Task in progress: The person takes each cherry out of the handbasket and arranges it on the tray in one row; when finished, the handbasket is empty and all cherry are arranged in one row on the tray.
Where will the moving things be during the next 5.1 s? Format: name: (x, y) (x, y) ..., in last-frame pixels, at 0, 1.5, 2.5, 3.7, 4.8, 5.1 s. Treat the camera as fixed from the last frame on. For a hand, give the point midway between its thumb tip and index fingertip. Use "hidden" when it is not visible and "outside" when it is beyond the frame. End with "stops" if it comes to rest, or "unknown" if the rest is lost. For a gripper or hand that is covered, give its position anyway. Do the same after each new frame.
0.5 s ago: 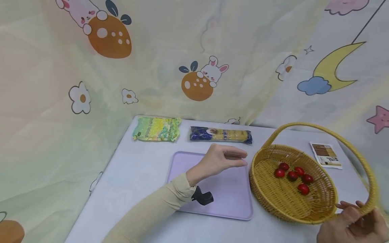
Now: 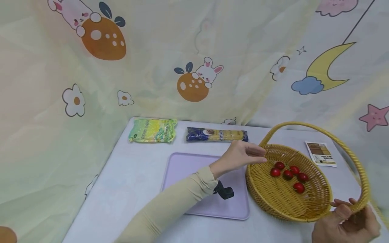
red cherry: (275, 173) (275, 173) (271, 163) (175, 172) stops
left hand: (269, 157) (285, 169) (275, 164) (179, 173) (257, 163) (283, 161)

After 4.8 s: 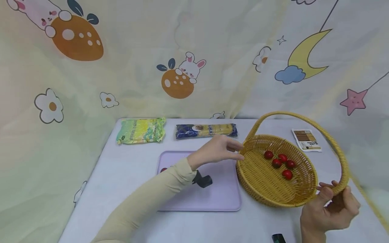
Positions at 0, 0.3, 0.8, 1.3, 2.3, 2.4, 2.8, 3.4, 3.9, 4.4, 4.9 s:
red cherry: (269, 155) (269, 155) (269, 156) (254, 157) (221, 159) (207, 161) (178, 169) (177, 173) stops
left hand: (246, 154) (270, 151) (273, 155) (272, 157) (225, 161) (212, 164) (182, 172) (182, 173) (217, 158) (258, 157) (282, 157)

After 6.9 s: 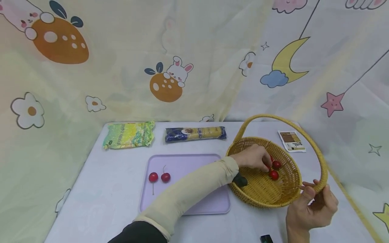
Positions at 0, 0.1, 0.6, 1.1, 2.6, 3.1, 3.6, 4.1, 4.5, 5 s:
red cherry: (266, 168) (266, 167) (243, 158) (195, 164) (177, 177) stops
left hand: (273, 169) (274, 168) (247, 160) (200, 166) (223, 162) (272, 154) (280, 156) (278, 162) (276, 164) (273, 159)

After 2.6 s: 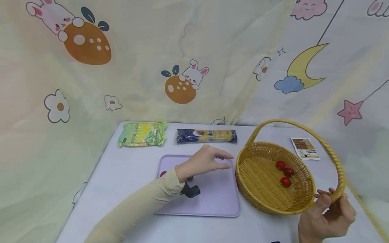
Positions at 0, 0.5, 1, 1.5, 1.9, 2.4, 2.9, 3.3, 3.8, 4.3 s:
red cherry: (280, 165) (280, 165) (280, 165) (282, 166) (282, 168) (280, 162) (256, 160) (221, 166) (203, 175) (201, 176)
left hand: (235, 164) (285, 160) (293, 163) (291, 168) (288, 170) (286, 164) (261, 163) (226, 167) (207, 177) (206, 179)

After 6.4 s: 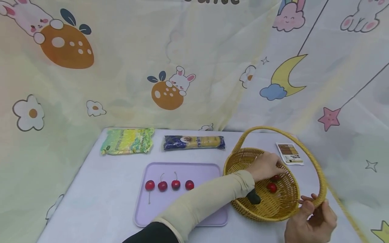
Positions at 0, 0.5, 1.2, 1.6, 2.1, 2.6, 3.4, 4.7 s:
red cherry: (276, 177) hidden hidden (272, 164) (249, 162) (217, 170) (203, 183) hidden
left hand: (286, 173) (283, 179) (279, 180) (278, 169) (251, 164) (219, 171) (204, 186) (256, 176)

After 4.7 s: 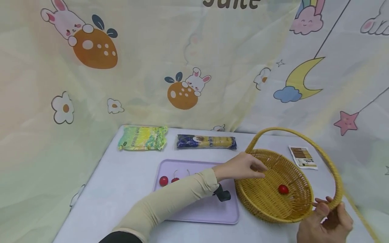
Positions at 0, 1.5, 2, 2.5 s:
left hand: (269, 176) (293, 190) (295, 185) unknown

